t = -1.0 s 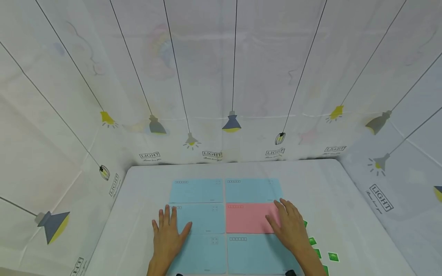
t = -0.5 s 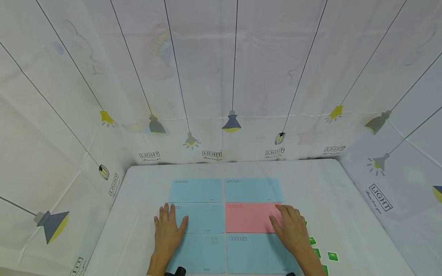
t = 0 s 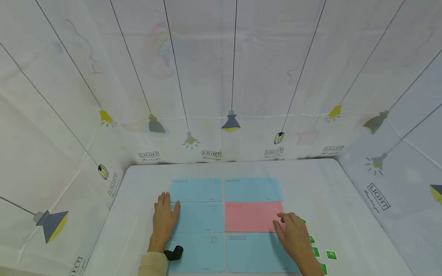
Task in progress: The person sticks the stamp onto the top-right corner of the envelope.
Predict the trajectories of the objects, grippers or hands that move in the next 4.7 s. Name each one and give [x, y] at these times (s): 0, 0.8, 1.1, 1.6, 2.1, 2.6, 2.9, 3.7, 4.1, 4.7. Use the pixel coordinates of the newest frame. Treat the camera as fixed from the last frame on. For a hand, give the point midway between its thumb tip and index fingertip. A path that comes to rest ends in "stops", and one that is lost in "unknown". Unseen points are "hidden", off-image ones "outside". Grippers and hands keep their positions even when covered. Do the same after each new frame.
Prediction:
green postage stamp: [303, 222] [303, 222] [303, 222] [303, 222] [300, 222] [301, 222] [301, 222] [298, 220] [291, 210] [261, 188]
right hand: [280, 218] [298, 219] [308, 215] [313, 218] [308, 222] [308, 222] [307, 222] [306, 217] [298, 207] [267, 184]

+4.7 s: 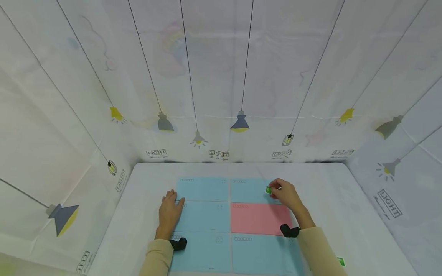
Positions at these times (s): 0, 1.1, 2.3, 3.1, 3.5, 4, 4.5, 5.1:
green postage stamp: [269, 189] [222, 182] [218, 181] stops
right hand: [274, 186] [230, 178] [225, 178] [225, 179] [225, 179] [228, 175] [243, 177] [262, 185]

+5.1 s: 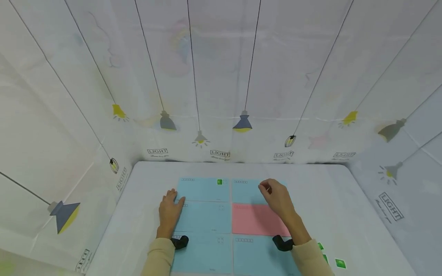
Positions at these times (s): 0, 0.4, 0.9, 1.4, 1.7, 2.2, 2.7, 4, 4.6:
green postage stamp: [320, 246] [320, 246] [320, 246] [320, 246] [318, 246] [317, 246] [317, 245] [318, 244] [316, 236]
left hand: [187, 193] [186, 193] [186, 193] [187, 194] [186, 193] [185, 192] [211, 187] [241, 197] [241, 196]
right hand: [264, 186] [290, 199] [320, 215] [327, 234] [325, 242] [322, 243] [322, 241] [323, 241] [322, 234]

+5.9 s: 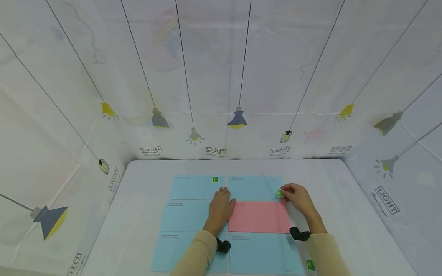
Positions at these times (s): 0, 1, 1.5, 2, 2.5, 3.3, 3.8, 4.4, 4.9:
green postage stamp: [280, 193] [269, 180] stops
right hand: [285, 188] [274, 176] [273, 177] [273, 178] [272, 179] [283, 176] [297, 186] [313, 212] [319, 223]

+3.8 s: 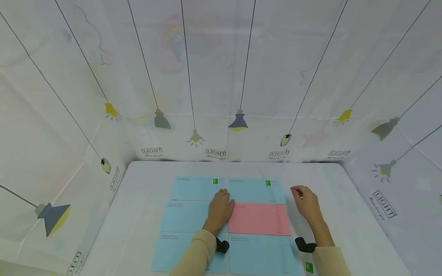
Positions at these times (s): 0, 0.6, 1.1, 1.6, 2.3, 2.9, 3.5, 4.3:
left hand: [236, 195] [236, 194] [227, 190] [183, 210] [171, 226] stops
right hand: [296, 188] [312, 214] [317, 225] [322, 232] [333, 245] [320, 252] stops

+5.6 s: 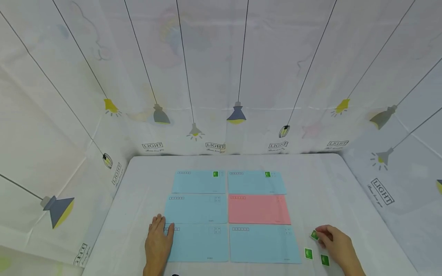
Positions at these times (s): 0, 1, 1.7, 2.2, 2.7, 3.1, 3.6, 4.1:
green postage stamp: [315, 235] [281, 208] [239, 195] [226, 196] [216, 196] [211, 198] stops
right hand: [320, 230] [287, 205] [246, 191] [232, 191] [222, 191] [217, 193] stops

